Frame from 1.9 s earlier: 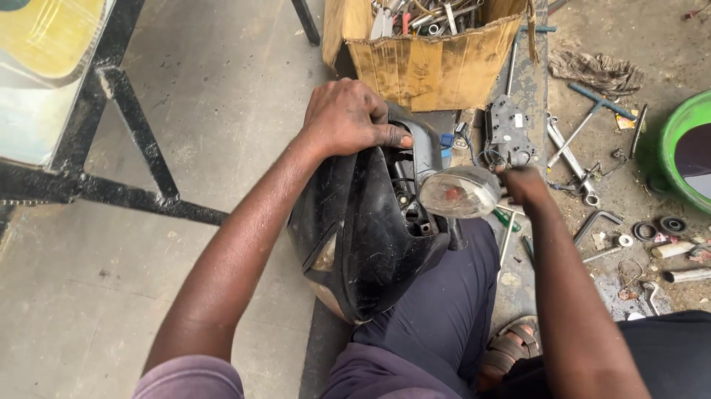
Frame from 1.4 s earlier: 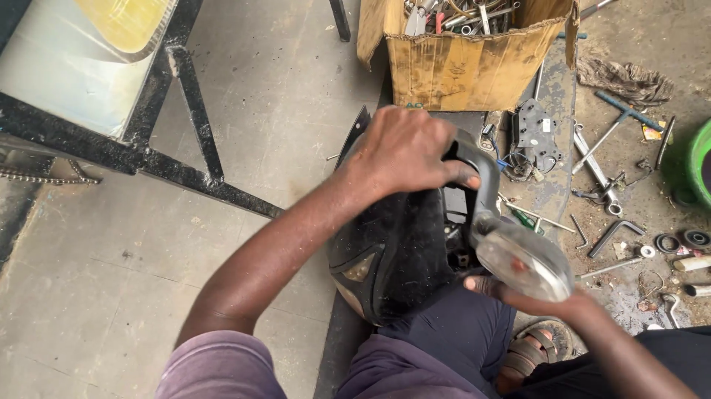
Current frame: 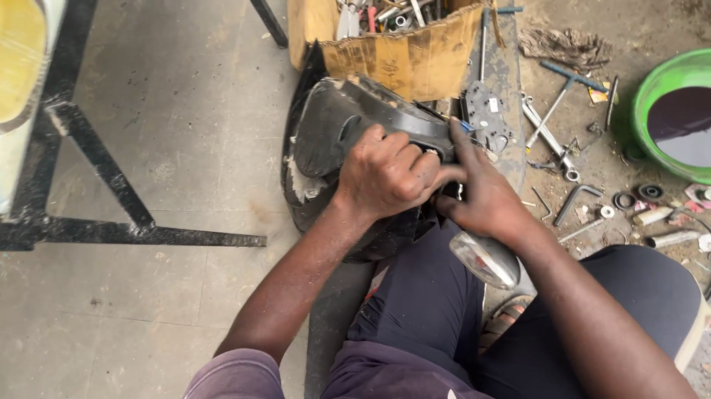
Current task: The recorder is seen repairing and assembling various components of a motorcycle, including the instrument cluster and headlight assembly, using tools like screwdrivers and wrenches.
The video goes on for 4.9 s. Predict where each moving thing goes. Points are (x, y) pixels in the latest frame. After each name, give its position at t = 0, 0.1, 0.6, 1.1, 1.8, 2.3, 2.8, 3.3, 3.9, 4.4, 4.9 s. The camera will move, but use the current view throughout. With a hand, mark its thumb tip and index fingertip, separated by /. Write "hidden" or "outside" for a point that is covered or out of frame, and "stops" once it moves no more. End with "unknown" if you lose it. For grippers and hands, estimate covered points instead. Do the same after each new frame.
left hand: (458, 171)/(410, 178) (456, 166)/(411, 183) (424, 187)/(386, 219) (414, 170)/(393, 191) (414, 163)/(401, 183) (415, 165)/(402, 184) (413, 158)/(400, 178) (408, 142)/(396, 168) (413, 129)/(399, 148) (425, 136)/(402, 145) (429, 141)/(405, 143)
right hand: (437, 208)/(460, 118) (446, 204)/(458, 113) (451, 204)/(440, 120) (441, 224)/(444, 136) (414, 207)/(409, 214) (406, 218)/(406, 222) (406, 208)/(398, 217) (410, 205)/(408, 218) (401, 210)/(404, 215) (404, 194)/(402, 211) (400, 202)/(406, 215)

